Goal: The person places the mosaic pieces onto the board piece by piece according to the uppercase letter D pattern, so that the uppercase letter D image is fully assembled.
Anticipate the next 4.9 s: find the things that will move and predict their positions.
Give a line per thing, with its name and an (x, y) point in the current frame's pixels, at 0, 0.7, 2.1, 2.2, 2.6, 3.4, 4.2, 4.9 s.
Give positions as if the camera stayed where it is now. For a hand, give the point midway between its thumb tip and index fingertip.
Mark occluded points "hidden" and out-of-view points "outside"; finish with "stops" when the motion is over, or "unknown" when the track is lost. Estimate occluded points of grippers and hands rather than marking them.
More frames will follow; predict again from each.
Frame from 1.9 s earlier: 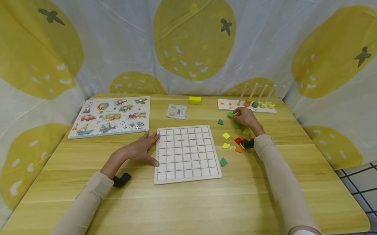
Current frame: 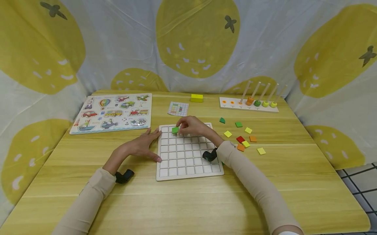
green square tile: (239, 124) (239, 124) (239, 124) (239, 124) (239, 124) (239, 124) (238, 124) (233, 118)
right hand: (173, 130) (170, 134) (170, 134) (171, 134) (191, 125) (233, 119) (236, 124) (231, 119)

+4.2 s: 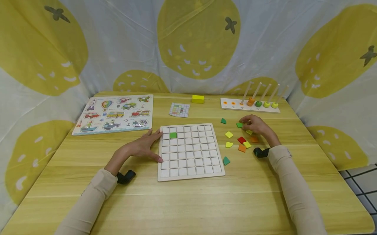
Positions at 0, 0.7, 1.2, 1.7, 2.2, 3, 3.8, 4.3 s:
green square tile: (239, 125) (234, 118) (222, 116) (212, 118) (199, 121) (184, 128) (181, 135) (181, 135)
right hand: (238, 125) (232, 119) (221, 117) (210, 119) (197, 123) (182, 129) (179, 135) (178, 135)

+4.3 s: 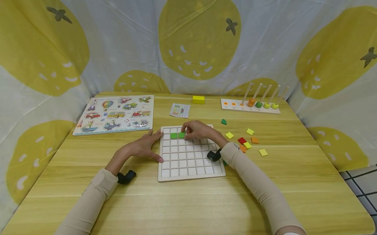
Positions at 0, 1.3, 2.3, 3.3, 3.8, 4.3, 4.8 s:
right hand: (179, 136) (188, 136) (211, 127) (247, 128) (247, 132) (248, 131) (245, 127)

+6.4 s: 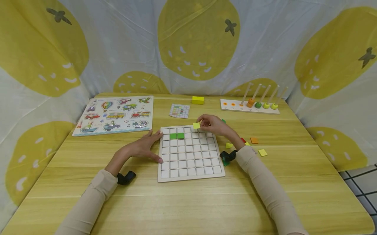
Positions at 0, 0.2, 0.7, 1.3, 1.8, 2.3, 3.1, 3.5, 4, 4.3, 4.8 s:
yellow square tile: (196, 125) (194, 128) (189, 133) stops
right hand: (194, 126) (191, 129) (187, 134) (185, 136) (186, 135) (197, 130) (232, 131) (240, 137) (240, 140) (239, 140) (237, 136)

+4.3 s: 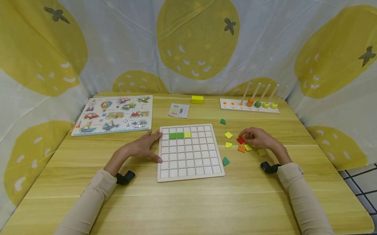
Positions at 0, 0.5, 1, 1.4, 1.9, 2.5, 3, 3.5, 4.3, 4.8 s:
red square tile: (240, 140) (239, 134) (229, 131) (226, 129) (227, 135) stops
dark green quarter-circle tile: (223, 121) (223, 121) (223, 121) (223, 121) (223, 121) (223, 121) (222, 121) (221, 122) (205, 131) (196, 142)
right hand: (239, 140) (237, 135) (227, 131) (225, 131) (226, 136) (225, 124) (219, 122) (220, 123) (204, 132) (194, 139)

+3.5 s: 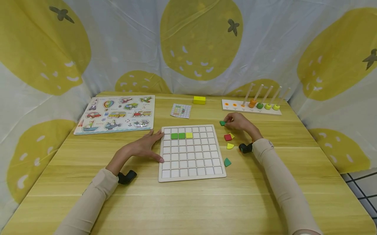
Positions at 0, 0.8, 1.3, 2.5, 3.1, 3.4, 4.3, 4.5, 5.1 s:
dark green quarter-circle tile: (223, 123) (207, 132) (198, 142) (193, 141) (192, 144) (191, 143) (196, 140) stops
right hand: (221, 124) (206, 133) (196, 140) (193, 142) (189, 142) (187, 145) (192, 143) (193, 143) (209, 133)

